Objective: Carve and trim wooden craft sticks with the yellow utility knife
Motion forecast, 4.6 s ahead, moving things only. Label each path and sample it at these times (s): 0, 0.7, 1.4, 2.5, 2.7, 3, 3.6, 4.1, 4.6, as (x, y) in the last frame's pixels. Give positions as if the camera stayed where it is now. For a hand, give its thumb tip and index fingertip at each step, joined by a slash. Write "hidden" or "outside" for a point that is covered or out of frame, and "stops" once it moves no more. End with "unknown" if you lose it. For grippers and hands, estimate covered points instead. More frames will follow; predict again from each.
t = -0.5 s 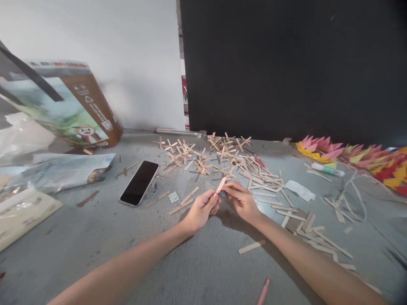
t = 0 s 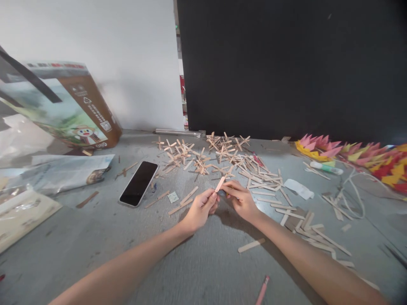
left hand: (217, 193)/(218, 203) (219, 194)/(218, 204) (218, 194)/(218, 203) (219, 194)/(218, 203) (219, 195)/(218, 203) (218, 194)/(219, 203) (219, 196)/(220, 205) (223, 200)/(218, 212) (222, 200)/(218, 213)
right hand: (230, 193)/(217, 190) (231, 194)/(217, 192) (231, 193)/(217, 190) (232, 194)/(218, 191) (231, 194)/(218, 192) (231, 195)/(217, 191) (232, 195)/(218, 193) (230, 198)/(221, 198) (229, 198)/(223, 200)

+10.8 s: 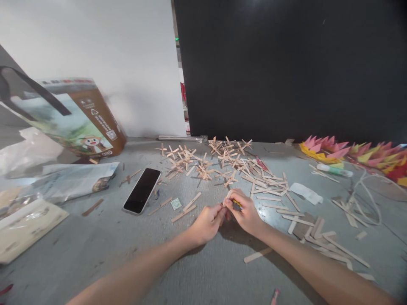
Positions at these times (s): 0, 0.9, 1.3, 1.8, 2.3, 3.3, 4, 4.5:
wooden craft stick: (226, 199) (218, 199) (215, 193) (215, 191) (222, 194) (222, 194) (220, 193) (219, 196)
yellow utility knife: (236, 204) (236, 205) (233, 198) (229, 197) (230, 200) stops
left hand: (226, 209)/(225, 221) (220, 198)/(222, 208) (220, 198)/(220, 202) (219, 197)/(217, 203) (221, 198)/(222, 205) (222, 200)/(218, 205) (220, 202)/(221, 197) (222, 205)/(221, 196)
right hand: (226, 200)/(230, 210) (231, 212)/(220, 208) (232, 205)/(224, 196) (230, 198)/(221, 197) (231, 199)/(221, 197) (232, 199)/(221, 198) (231, 198)/(222, 197) (230, 200)/(223, 201)

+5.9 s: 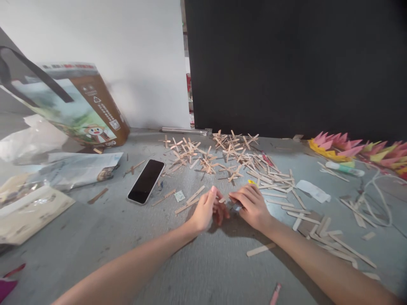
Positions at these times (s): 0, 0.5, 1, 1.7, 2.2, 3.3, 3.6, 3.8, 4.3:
wooden craft stick: (220, 201) (222, 186) (227, 186) (229, 189) stops
left hand: (214, 186)/(223, 201) (225, 192)/(224, 202) (225, 192)/(223, 202) (225, 194)/(227, 203) stops
right hand: (238, 200)/(229, 198) (237, 197)/(233, 188) (236, 196)/(227, 193) (235, 197)/(227, 196) (235, 197)/(226, 200) (237, 196)/(226, 200) stops

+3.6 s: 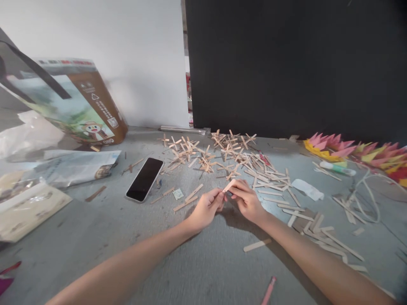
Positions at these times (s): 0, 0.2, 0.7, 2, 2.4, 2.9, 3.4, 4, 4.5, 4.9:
wooden craft stick: (228, 186) (229, 187) (228, 187) (228, 188) (228, 187) (228, 188) (227, 185) (220, 181) (219, 182) (225, 183)
left hand: (224, 193)/(225, 203) (224, 192)/(224, 203) (225, 193)/(225, 204) (225, 194)/(225, 204) (224, 194)/(225, 204) (225, 196)/(225, 206) (223, 193)/(223, 203) (219, 189)/(220, 189) (218, 189)/(216, 193) (220, 189)/(219, 195)
right hand: (235, 193)/(224, 196) (235, 193)/(224, 197) (236, 193)/(224, 195) (234, 193)/(224, 196) (235, 194)/(225, 196) (235, 194)/(224, 195) (232, 192)/(222, 190) stops

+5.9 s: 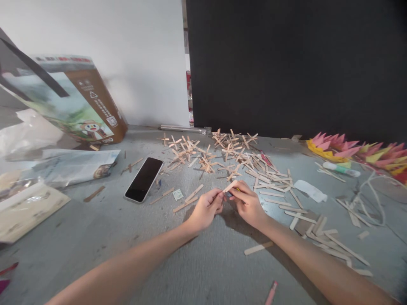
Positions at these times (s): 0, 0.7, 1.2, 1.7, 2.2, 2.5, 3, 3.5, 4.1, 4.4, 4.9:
left hand: (225, 193)/(225, 203) (224, 193)/(224, 202) (225, 194)/(224, 204) (225, 194)/(223, 204) (225, 193)/(224, 202) (224, 193)/(225, 201) (224, 193)/(225, 202) (225, 194)/(224, 203) (223, 193)/(224, 202) (224, 194)/(224, 203) (232, 203)/(226, 215)

